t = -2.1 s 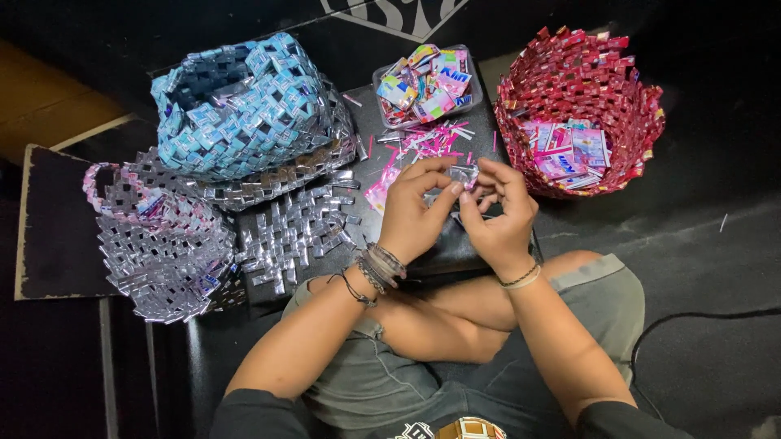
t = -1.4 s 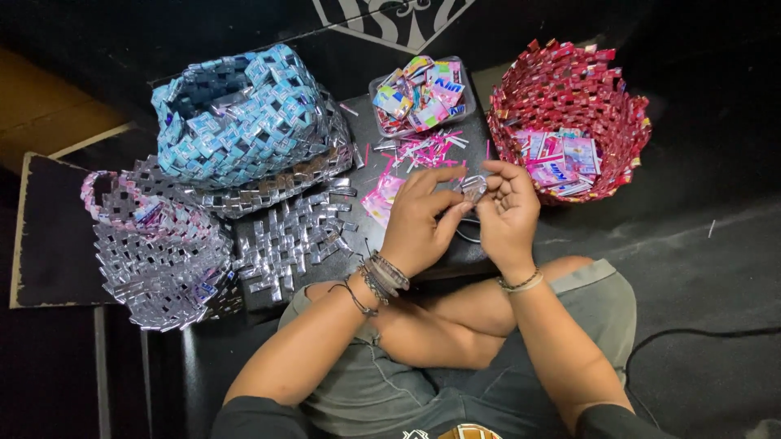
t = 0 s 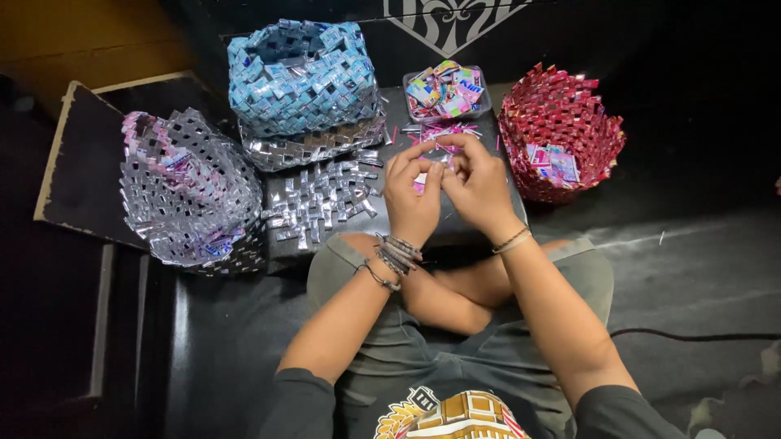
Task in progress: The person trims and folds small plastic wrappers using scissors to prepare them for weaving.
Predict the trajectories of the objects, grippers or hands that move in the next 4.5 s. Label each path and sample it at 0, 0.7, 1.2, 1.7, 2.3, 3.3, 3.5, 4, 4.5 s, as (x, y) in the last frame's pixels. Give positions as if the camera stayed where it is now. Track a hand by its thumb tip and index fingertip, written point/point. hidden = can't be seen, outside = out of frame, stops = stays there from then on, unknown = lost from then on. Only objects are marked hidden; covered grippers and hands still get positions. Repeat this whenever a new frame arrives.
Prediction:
small silver and pink plastic wrapper: (444, 160) (446, 200) (442, 203) (427, 169) (419, 137) (434, 133) (428, 137) (431, 140) (434, 141)
left hand: (440, 163)/(442, 174) (442, 200)/(448, 209) (433, 200)/(438, 209) (429, 182)/(427, 185) (410, 128)/(420, 150) (427, 145)/(442, 156) (419, 145)/(436, 154) (440, 144)/(449, 145) (423, 141)/(440, 151)
right hand: (449, 174)/(439, 141) (456, 210)/(443, 181) (452, 206)/(450, 178) (441, 170)/(443, 138) (435, 145)/(424, 104) (442, 152)/(448, 100) (455, 145)/(446, 103) (446, 149)/(446, 115) (435, 154)/(437, 117)

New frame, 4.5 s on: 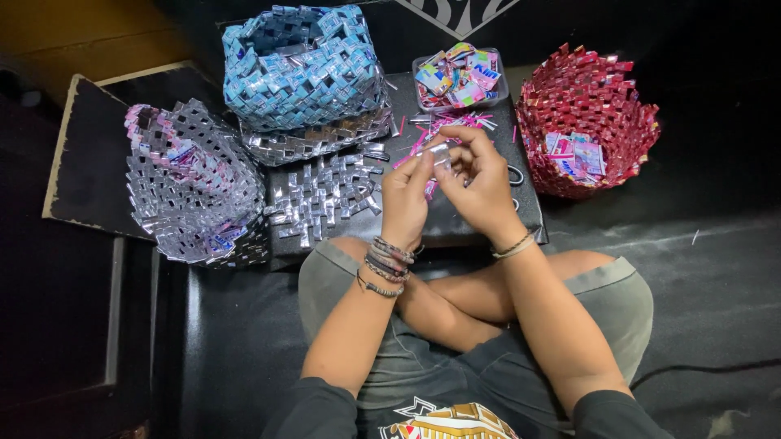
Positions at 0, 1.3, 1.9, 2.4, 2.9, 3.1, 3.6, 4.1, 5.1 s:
small silver and pink plastic wrapper: (439, 156) (440, 156) (426, 162) (423, 170) (428, 171) (424, 172) (408, 172) (410, 165) (440, 163)
left hand: (427, 156)/(446, 167) (445, 160)/(455, 161) (417, 161)/(437, 167) (403, 162)/(425, 159) (402, 162)/(427, 174) (407, 151)/(430, 174) (391, 147)/(413, 154) (392, 153)/(416, 148) (433, 172)/(432, 204)
right hand: (440, 170)/(443, 129) (461, 169)/(464, 121) (436, 176)/(434, 131) (440, 183)/(428, 141) (440, 179)/(428, 133) (449, 186)/(448, 131) (431, 186)/(429, 128) (441, 185)/(447, 132) (463, 154)/(469, 113)

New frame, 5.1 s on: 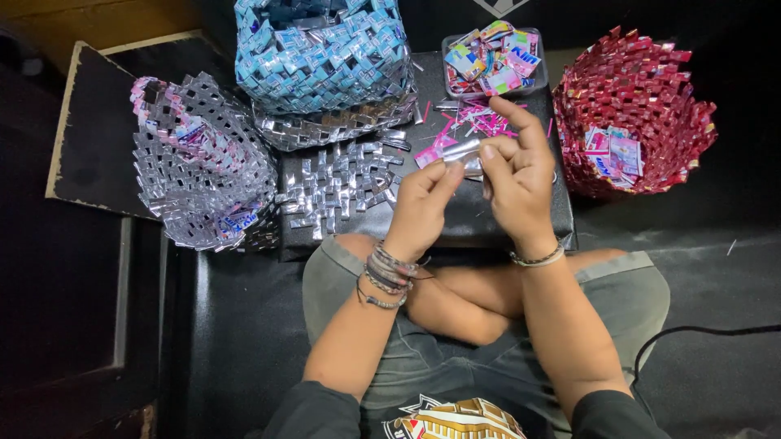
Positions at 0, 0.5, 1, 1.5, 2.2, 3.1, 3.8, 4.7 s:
small silver and pink plastic wrapper: (465, 156) (456, 156) (463, 170) (451, 158) (469, 169) (495, 152) (496, 170) (492, 169)
left hand: (457, 167)/(453, 202) (421, 157)/(438, 170) (452, 164)/(450, 169) (446, 163)/(441, 160) (450, 162)/(445, 155) (481, 152)/(477, 151) (477, 164)/(485, 158) (475, 157)/(480, 166)
right hand: (492, 148)/(502, 100) (470, 171)/(478, 128) (463, 180)/(477, 132) (451, 165)/(454, 157) (491, 151)/(483, 143) (512, 145)/(499, 146) (515, 167)/(506, 159) (508, 167)/(501, 164)

